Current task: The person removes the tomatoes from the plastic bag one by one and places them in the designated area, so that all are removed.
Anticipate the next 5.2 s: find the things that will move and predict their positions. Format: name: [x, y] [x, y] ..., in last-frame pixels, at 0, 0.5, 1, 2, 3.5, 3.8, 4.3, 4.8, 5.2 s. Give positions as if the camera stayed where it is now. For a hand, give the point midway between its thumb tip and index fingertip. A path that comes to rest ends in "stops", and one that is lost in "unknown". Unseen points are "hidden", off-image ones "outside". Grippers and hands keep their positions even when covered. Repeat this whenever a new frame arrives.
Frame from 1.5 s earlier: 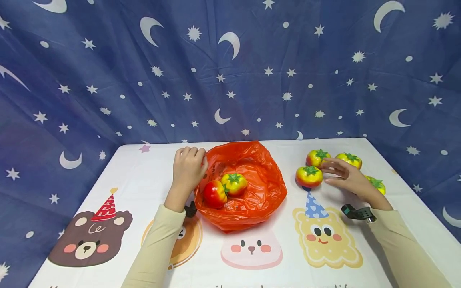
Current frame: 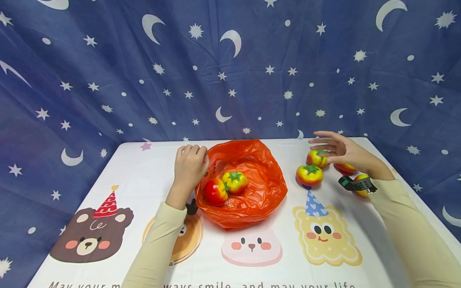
right hand: [316, 147] [297, 145] [273, 147] [241, 162] [235, 176] [236, 178] [238, 179] [237, 178] [238, 175]

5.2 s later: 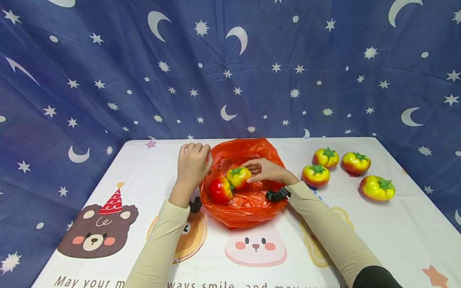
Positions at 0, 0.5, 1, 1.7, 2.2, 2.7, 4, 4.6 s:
yellow-red tomato with green stem: [238, 178] [241, 173] [244, 168] [251, 153] [263, 141] [280, 131] [316, 123] [337, 131]
right hand: [242, 175] [245, 170] [248, 165] [256, 151] [268, 139] [285, 130] [323, 122] [346, 131]

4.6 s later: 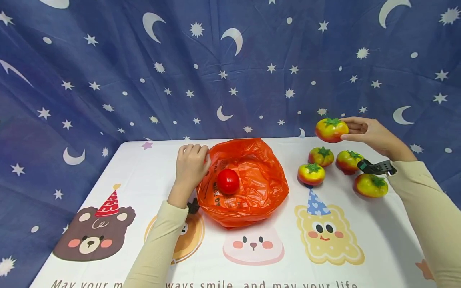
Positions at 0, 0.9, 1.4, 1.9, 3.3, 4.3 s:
yellow-red tomato with green stem: [331, 130] [347, 160] [345, 176] [341, 187] [323, 199] [324, 200]
right hand: [339, 130] [353, 161] [351, 177] [345, 186] [327, 196] [328, 197]

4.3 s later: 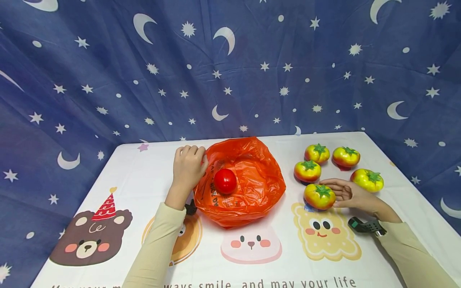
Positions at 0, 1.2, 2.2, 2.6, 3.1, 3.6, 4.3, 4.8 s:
right hand: [325, 194] [338, 169] [310, 138] [288, 136] [254, 143] [235, 155] [226, 168] [223, 173]

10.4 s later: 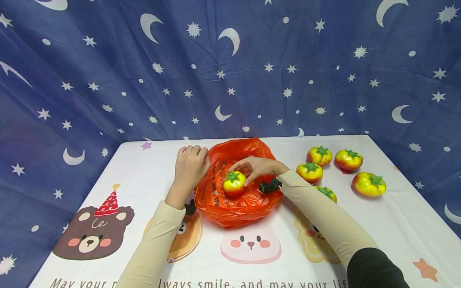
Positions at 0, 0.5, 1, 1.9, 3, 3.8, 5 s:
yellow-red tomato with green stem: [235, 184] [234, 182] [233, 182] [232, 181] [238, 171] [261, 153] [324, 155]
right hand: [235, 179] [235, 178] [236, 177] [234, 176] [242, 167] [265, 148] [330, 151]

